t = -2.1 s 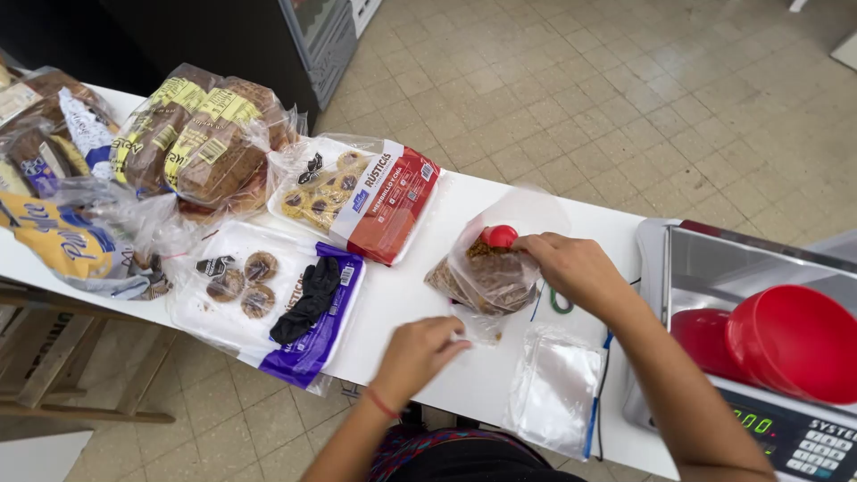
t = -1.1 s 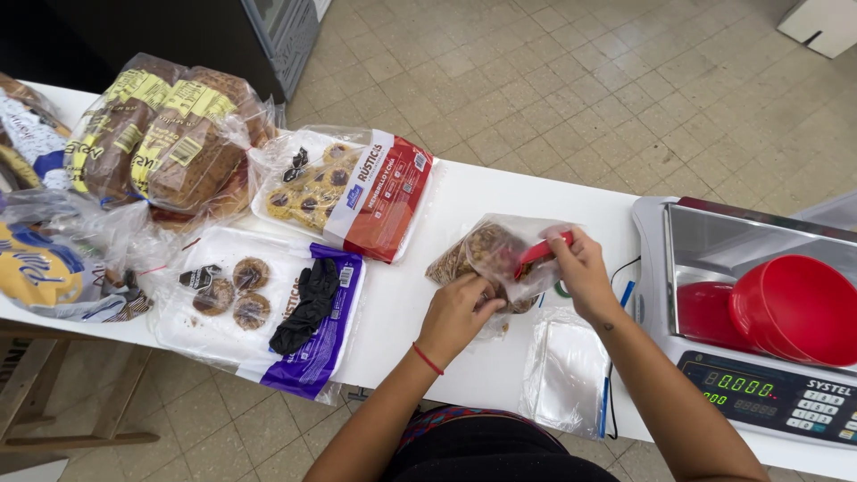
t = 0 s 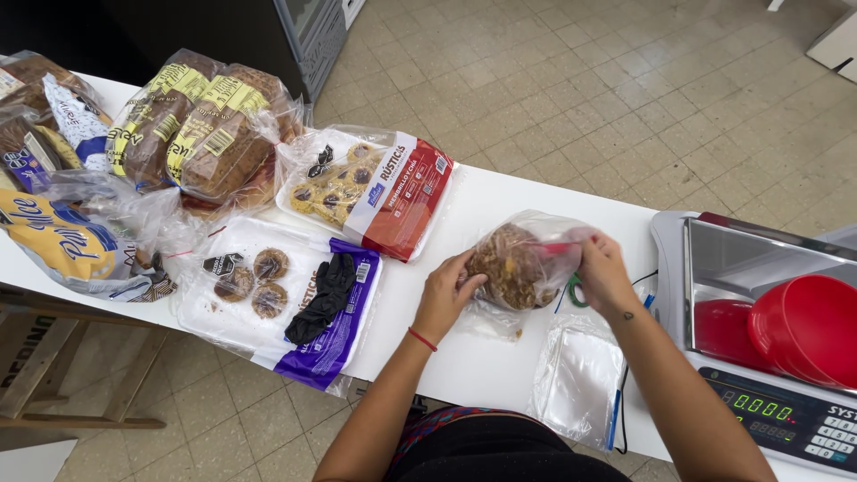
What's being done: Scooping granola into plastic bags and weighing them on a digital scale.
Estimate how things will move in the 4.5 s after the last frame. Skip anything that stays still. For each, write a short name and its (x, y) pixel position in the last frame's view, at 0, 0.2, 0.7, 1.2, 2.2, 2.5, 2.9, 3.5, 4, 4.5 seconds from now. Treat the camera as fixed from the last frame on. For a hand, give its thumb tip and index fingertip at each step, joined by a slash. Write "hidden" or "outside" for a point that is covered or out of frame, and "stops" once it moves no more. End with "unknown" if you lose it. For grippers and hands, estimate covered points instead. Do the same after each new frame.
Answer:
red plastic scoop: (546, 249) (541, 255) (546, 262) (574, 259) (631, 278) (631, 309) (557, 353) (506, 349) (495, 350) (468, 335)
left hand: (485, 277)/(474, 249) (488, 280)/(479, 253) (497, 285)/(493, 253) (449, 310)/(468, 301) (454, 334)/(463, 330) (419, 332)/(439, 335) (431, 332)/(443, 327) (423, 346)/(431, 352) (431, 357)/(437, 366) (441, 354)/(446, 358)
right hand: (568, 240)/(559, 234) (562, 243)/(550, 248) (571, 247)/(564, 246) (625, 254)/(614, 251) (707, 281)/(692, 283) (708, 308)/(696, 316) (628, 348)/(613, 353) (564, 349)/(553, 349) (541, 347)/(530, 349) (479, 313)/(481, 317)

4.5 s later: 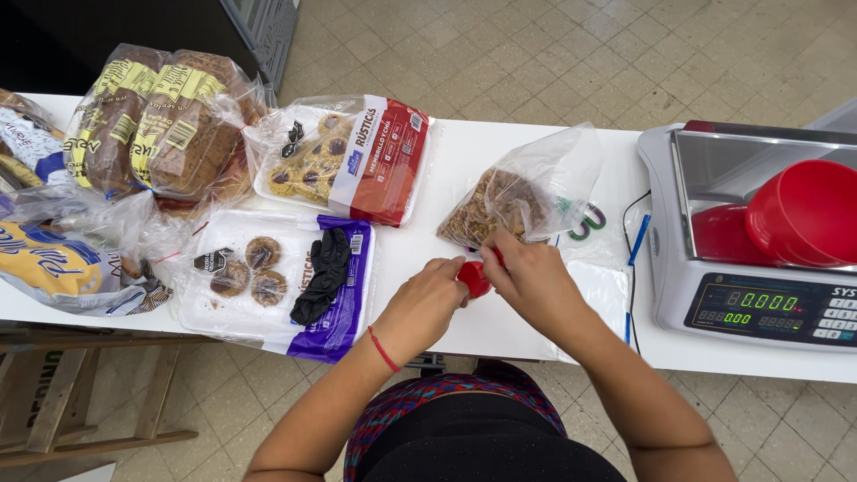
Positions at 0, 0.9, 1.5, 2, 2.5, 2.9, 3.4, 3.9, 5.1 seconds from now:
red plastic scoop: (475, 276) (792, 359) (832, 386) (744, 336) (567, 171) (557, 173) (549, 187) (547, 196) (568, 200)
small clear portion bag: (465, 287) (681, 316) outside (811, 227) stops
left hand: (452, 302)/(458, 305) (724, 306)/(725, 317) outside outside (508, 268)/(459, 182) (509, 237)/(455, 167) (515, 246)/(479, 170) (512, 237)/(479, 170) (490, 214)/(487, 175)
right hand: (483, 252)/(486, 257) outside outside (812, 325)/(797, 326) (587, 178)/(581, 171) (586, 164)/(580, 164) (564, 169)/(563, 173) (533, 197)/(535, 191) (629, 189)/(621, 191)

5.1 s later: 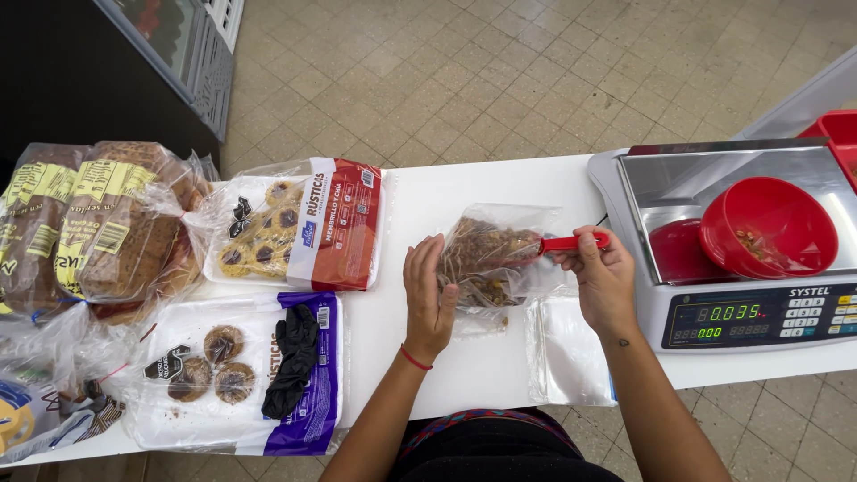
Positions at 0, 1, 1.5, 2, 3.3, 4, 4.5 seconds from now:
red plastic scoop: (529, 248) (623, 269) (831, 351) outside outside (723, 328) (506, 237)
small clear portion bag: (759, 245) (759, 245) (770, 250) (725, 246) (771, 247) (776, 253) (776, 253)
left hand: (452, 284)/(443, 241) (517, 313)/(497, 250) (818, 264)/(821, 256) (771, 208)/(787, 231) (802, 238)/(846, 232) (769, 335)/(766, 237) (487, 319)/(425, 238)
right hand: (586, 233)/(578, 232) (709, 270)/(683, 263) outside outside outside (808, 318)/(782, 308) (523, 255)/(512, 245)

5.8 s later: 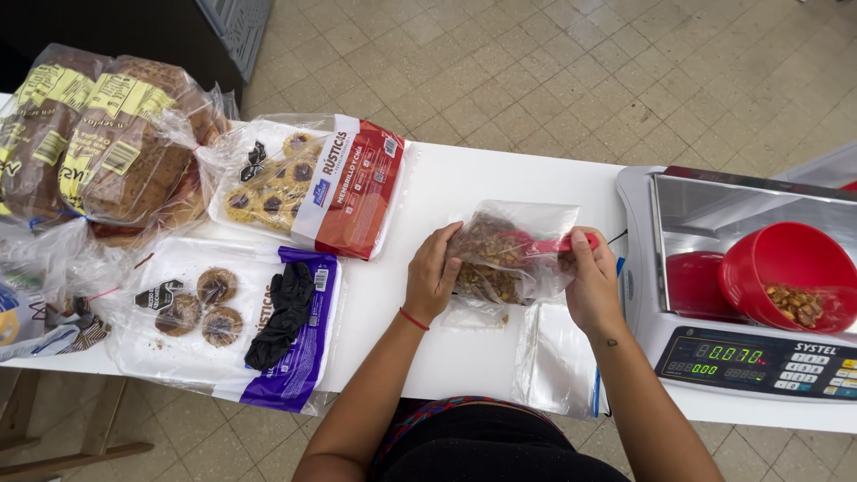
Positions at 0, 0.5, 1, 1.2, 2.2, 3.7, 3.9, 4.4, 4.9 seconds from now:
red plastic scoop: (533, 246) (581, 255) (650, 339) (684, 396) outside outside outside (704, 335) (559, 256)
small clear portion bag: (795, 304) (795, 304) (795, 304) (795, 304) (814, 315) (800, 302) stops
left hand: (456, 258)/(461, 223) (451, 261)/(460, 225) (445, 262)/(449, 220) (501, 299)/(484, 240) (832, 301)/outside (727, 401)/(745, 397) (733, 409)/(748, 403) (568, 244)/(572, 247) (490, 249)/(519, 219)
right hand: (581, 233)/(570, 237) (639, 257)/(627, 256) (734, 357)/(715, 348) (768, 411)/(751, 408) outside outside outside (772, 360)/(743, 337) (573, 271)/(560, 257)

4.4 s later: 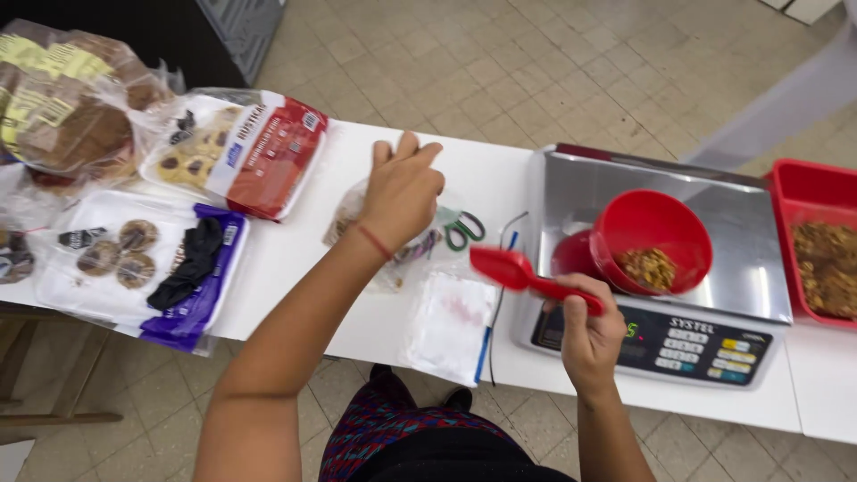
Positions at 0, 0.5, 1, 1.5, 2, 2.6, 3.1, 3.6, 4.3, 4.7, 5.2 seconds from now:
red plastic scoop: (522, 276) (406, 207) (427, 216) (430, 230) (462, 247) (750, 371) (739, 311) (757, 335) (730, 300) (716, 299) (688, 286)
large open bag of granola: (382, 234) (384, 210) (358, 214) (368, 218) (377, 218) stops
small clear portion bag: (648, 266) (648, 266) (648, 266) (648, 266) (648, 266) (655, 263) (662, 267) (679, 259) (679, 259) (669, 266) (651, 260)
left hand: (424, 196)/(430, 200) (342, 193)/(375, 169) (297, 239)/(323, 158) (324, 238)/(342, 152) (341, 227)/(343, 151) (620, 274)/(658, 267) (644, 276)/(647, 280) (624, 267)/(634, 252) (640, 284)/(661, 205) (652, 300)/(677, 219) (646, 296)/(657, 234)
right hand: (574, 298)/(560, 280) (403, 210)/(395, 198) (428, 192)/(421, 195) (458, 213)/(443, 214) (517, 230)/(500, 230) outside outside/(841, 349) outside/(846, 376) outside/(843, 341) (790, 315)/(782, 316) (798, 330)/(769, 313)

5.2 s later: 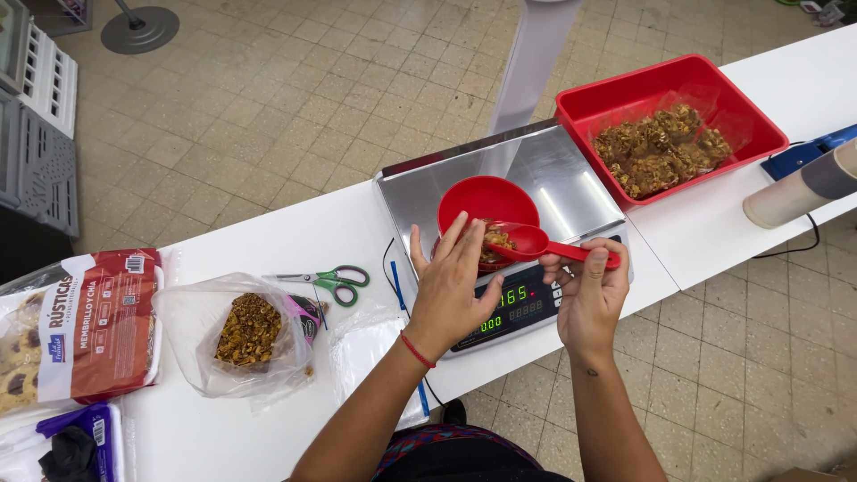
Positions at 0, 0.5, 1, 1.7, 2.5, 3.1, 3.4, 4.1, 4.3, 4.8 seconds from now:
red plastic scoop: (536, 244) (597, 263) (600, 283) (280, 314) (272, 344) stops
small clear portion bag: (493, 244) (484, 242) (484, 242) (484, 242) (484, 242) (489, 234) (498, 197) (589, 178) (688, 181) (707, 235)
left hand: (502, 278)/(482, 224) (477, 284)/(457, 226) (460, 303)/(442, 252) (379, 431)/(376, 416) (484, 344)/(485, 319) (489, 238)/(483, 241) (483, 193)/(483, 197) (557, 233)/(557, 224) (572, 243)/(573, 227) (743, 271)/(712, 218)
right hand: (608, 250)/(588, 244) (684, 296)/(654, 280) (706, 321)/(670, 302) (260, 332)/(264, 315) (540, 294)/(543, 277) (523, 238)/(520, 234) (515, 181)/(512, 180) (680, 133)/(679, 130) (765, 142)/(771, 138) (792, 223)/(799, 207)

